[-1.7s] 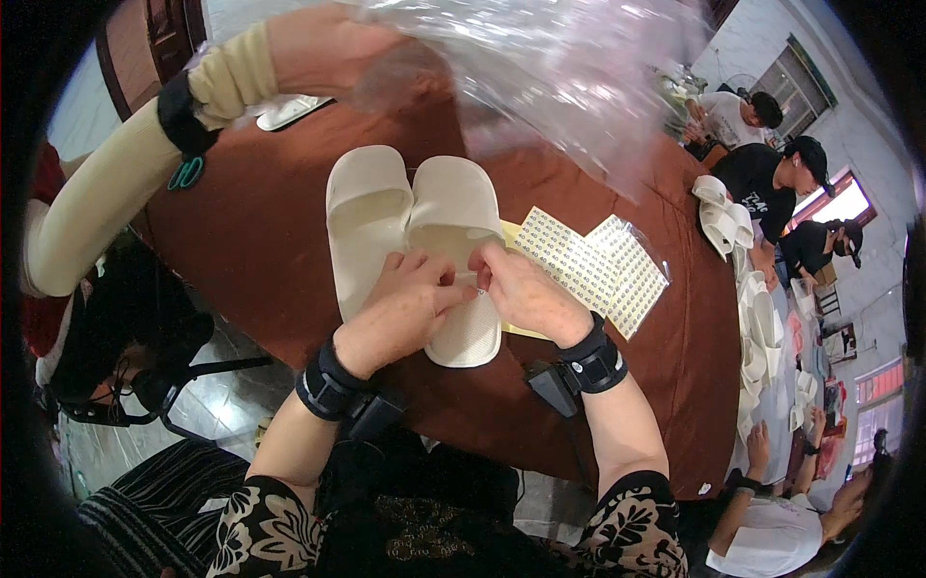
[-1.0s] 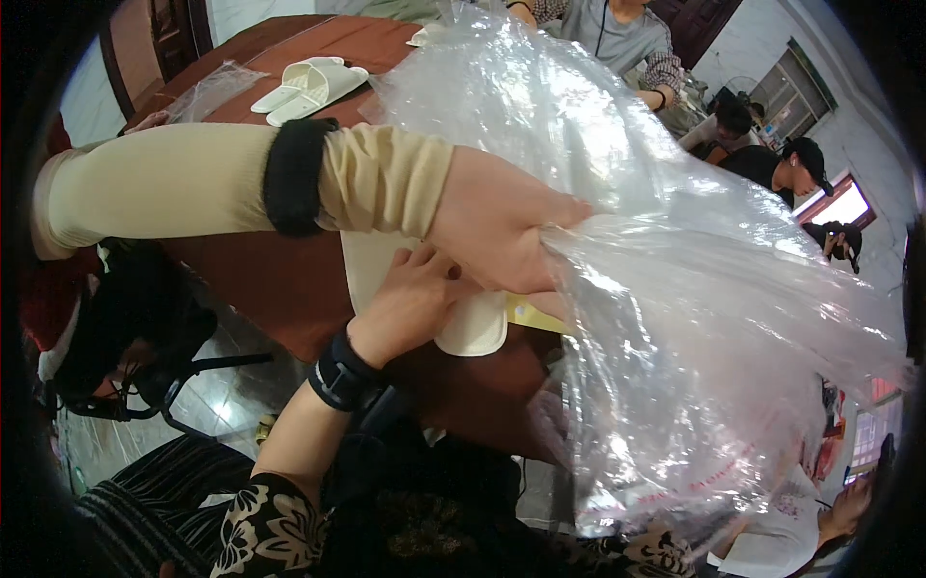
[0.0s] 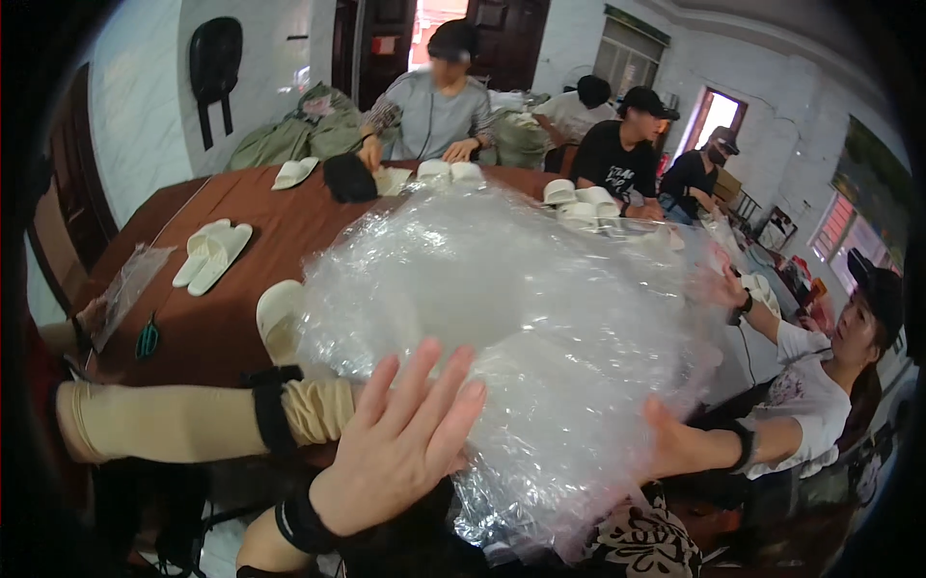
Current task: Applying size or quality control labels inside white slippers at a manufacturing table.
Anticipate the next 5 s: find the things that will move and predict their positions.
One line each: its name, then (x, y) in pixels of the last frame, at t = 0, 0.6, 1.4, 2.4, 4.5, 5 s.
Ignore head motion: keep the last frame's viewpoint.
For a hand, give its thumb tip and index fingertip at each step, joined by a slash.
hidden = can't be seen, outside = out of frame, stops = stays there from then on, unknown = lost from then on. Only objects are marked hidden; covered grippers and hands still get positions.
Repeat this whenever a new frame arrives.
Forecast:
bundle of clear plastic bags: (521, 347) (650, 268) (723, 284) hidden hidden hidden
white slipper with smooth insole: (282, 325) (282, 325) (282, 325) (297, 354) hidden hidden
white slipper with smooth insole: (395, 332) (395, 332) (395, 332) (337, 355) hidden hidden
white slipper with quilted insole: (220, 257) (220, 257) (220, 257) (220, 257) (221, 254) (237, 283)
left hand: (461, 444)/(470, 382) (570, 342)/(594, 327) (650, 364)/(679, 334) (252, 332)/(244, 321) (224, 291)/(211, 285) (242, 329)/(225, 308)
right hand: (527, 406)/(514, 387) (597, 413)/(589, 391) (719, 296)/(717, 282) (348, 319)/(311, 328) (505, 264)/(492, 245) (410, 316)/(388, 299)

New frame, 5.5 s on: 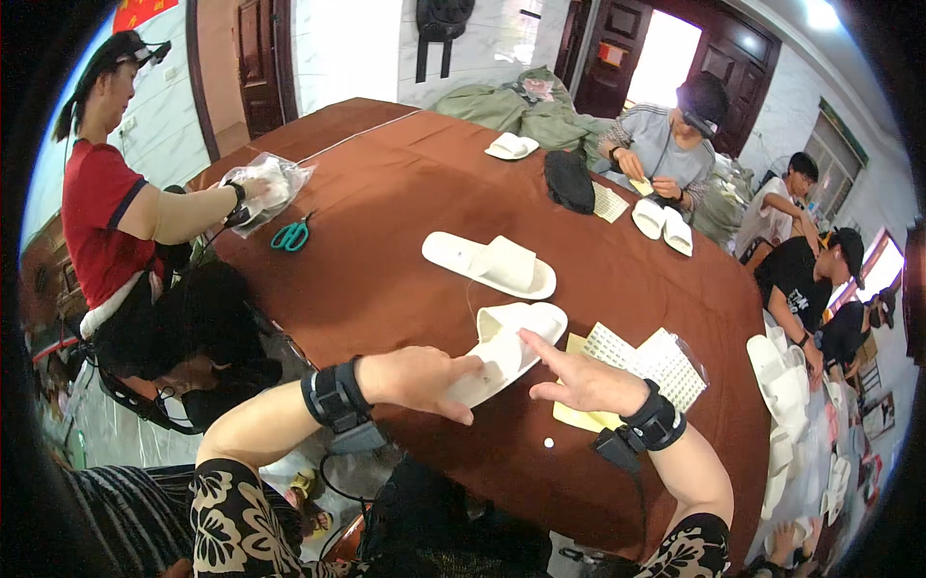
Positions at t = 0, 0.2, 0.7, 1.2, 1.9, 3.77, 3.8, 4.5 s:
white slipper with quilted insole: (506, 350) (506, 362) (503, 367) (531, 346) stops
white slipper with quilted insole: (489, 264) (499, 266) (499, 271) (478, 292) (466, 322) stops
left hand: (464, 415)/(474, 371) (480, 321)/(490, 297) (474, 278)/(470, 259) (461, 335)/(444, 294) (470, 371)/(462, 333) (497, 394)/(509, 378) stops
right hand: (534, 392)/(525, 336) (560, 400)/(551, 368) (547, 392)/(535, 376) (555, 341)/(560, 343) (546, 344)/(536, 333) (541, 364)/(536, 353) stops

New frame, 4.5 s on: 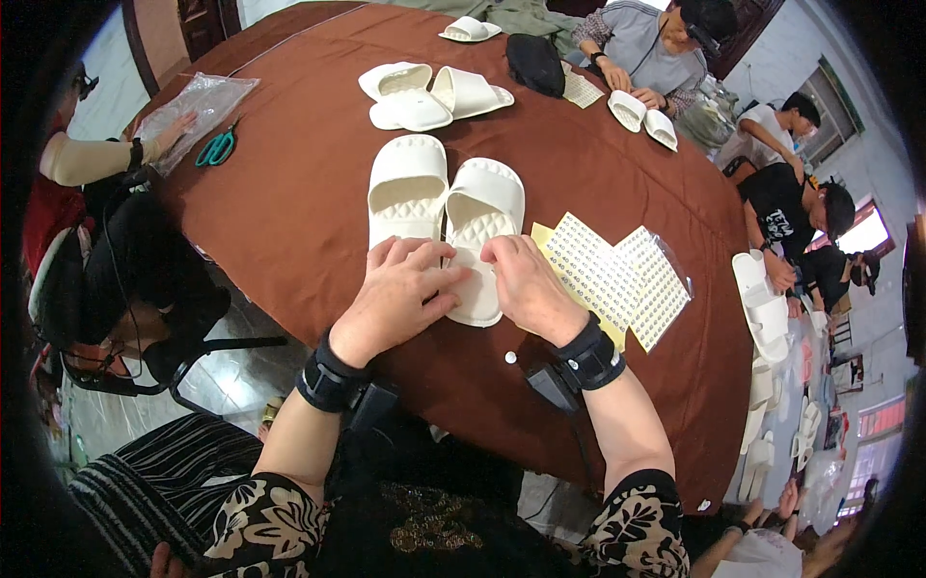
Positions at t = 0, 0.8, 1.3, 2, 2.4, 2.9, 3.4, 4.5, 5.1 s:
small round size sticker: hidden (498, 270) (528, 268) (540, 272) (547, 275) (547, 275) (547, 275) hidden hidden
right hand: (504, 264)/(493, 253) (505, 257)/(501, 247) (538, 263)/(535, 253) (540, 292)/(544, 286) (564, 269)/(564, 265) (553, 265)/(546, 258) (548, 263)/(547, 254) (475, 241)/(472, 237) (467, 230)/(473, 222)

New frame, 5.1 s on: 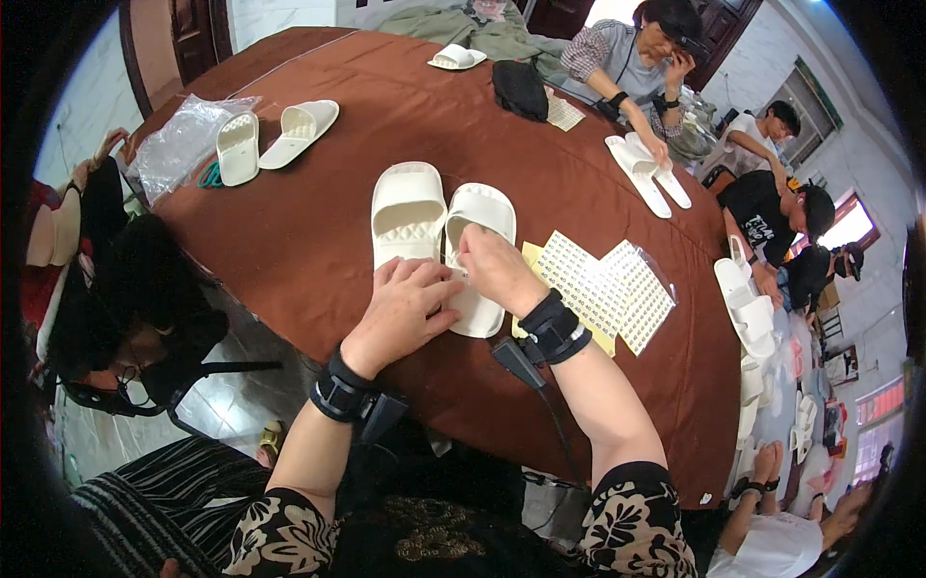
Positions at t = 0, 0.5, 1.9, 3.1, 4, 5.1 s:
white slipper with quilted insole: (479, 253) (481, 262) (752, 328) stops
white slipper with quilted insole: (408, 236) (414, 241) (748, 297) stops
left hand: (448, 314)/(456, 288) (350, 258)/(362, 256) (345, 248)/(367, 245) unknown
right hand: (461, 253)/(467, 245) (500, 234)/(495, 207) (821, 318)/(836, 317) (542, 338)/(541, 331) (507, 277)/(510, 269) (760, 241)/(795, 238)

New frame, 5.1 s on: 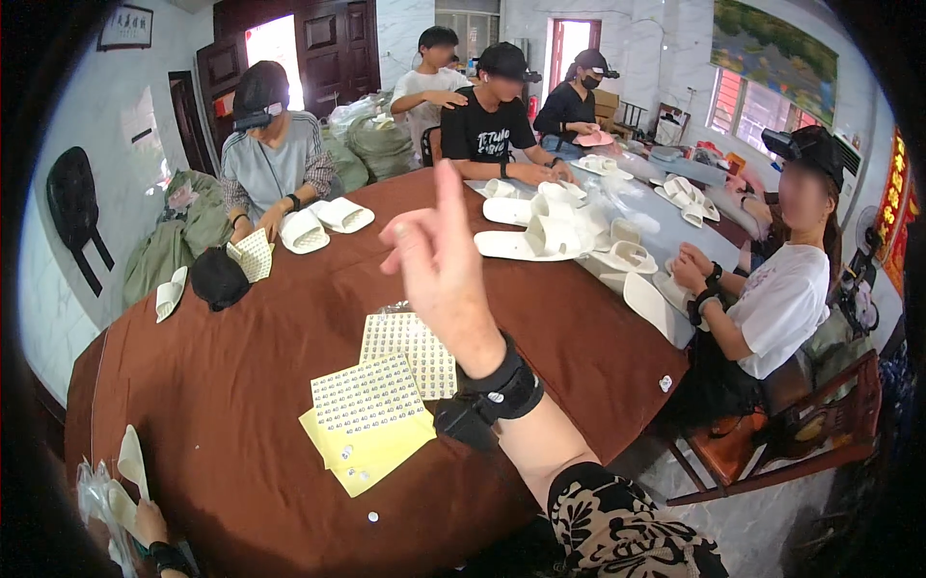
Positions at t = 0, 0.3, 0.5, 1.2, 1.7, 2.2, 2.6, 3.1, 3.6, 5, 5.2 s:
white slipper with quilted insole: (133, 462) (136, 458) (175, 449) (253, 467) (253, 467) (253, 467) (253, 467) (280, 459) (281, 452) stops
white slipper with quilted insole: (124, 509) (124, 509) (124, 509) (183, 445) (186, 441) (232, 465) (251, 477) (252, 480) (257, 493) stops
left hand: (151, 500)/(147, 506) (156, 494)/(153, 499) (196, 494)/(191, 498) (187, 493)/(170, 479) (198, 492)/(175, 479) (263, 504)/(227, 492) (288, 515)/(256, 504) (274, 509)/(250, 492) (289, 533)/(260, 513) (310, 496)/(282, 461) (312, 496)/(283, 460)
right hand: (399, 227)/(441, 165) (413, 219)/(455, 164) (412, 217)/(454, 163) (462, 188)/(479, 149) (376, 252)/(386, 194) (318, 324)/(305, 269) (306, 439)/(296, 432) (321, 491)/(295, 461) (337, 503)/(311, 485) (311, 449)/(296, 446) (313, 451)/(297, 446)

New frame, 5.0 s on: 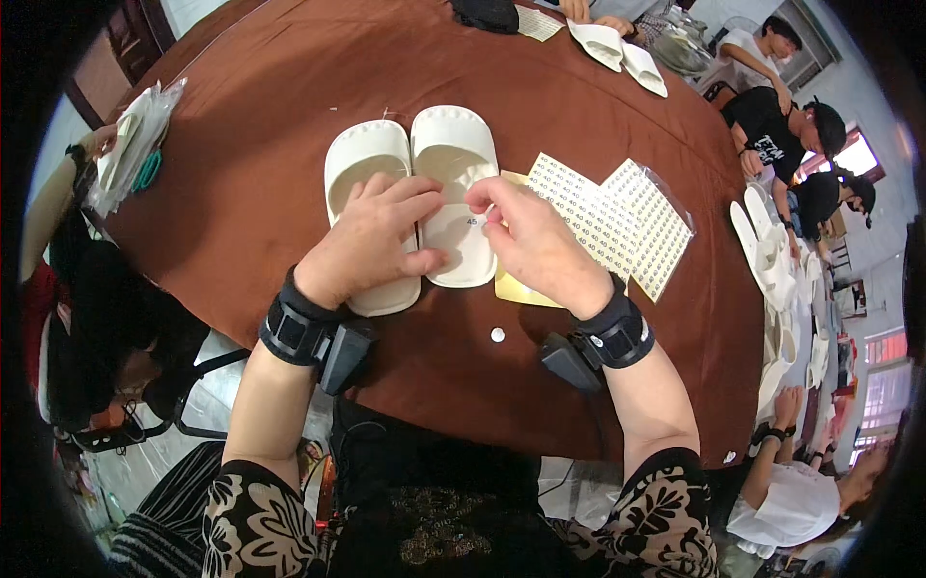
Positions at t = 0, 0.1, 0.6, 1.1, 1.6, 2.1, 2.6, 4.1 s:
right hand: (493, 218)/(478, 200) (491, 221)/(477, 200) (492, 224)/(470, 197) (493, 221)/(471, 195) (490, 222)/(473, 200) (491, 212)/(472, 187) (461, 218)/(451, 202) (583, 212)/(576, 197)

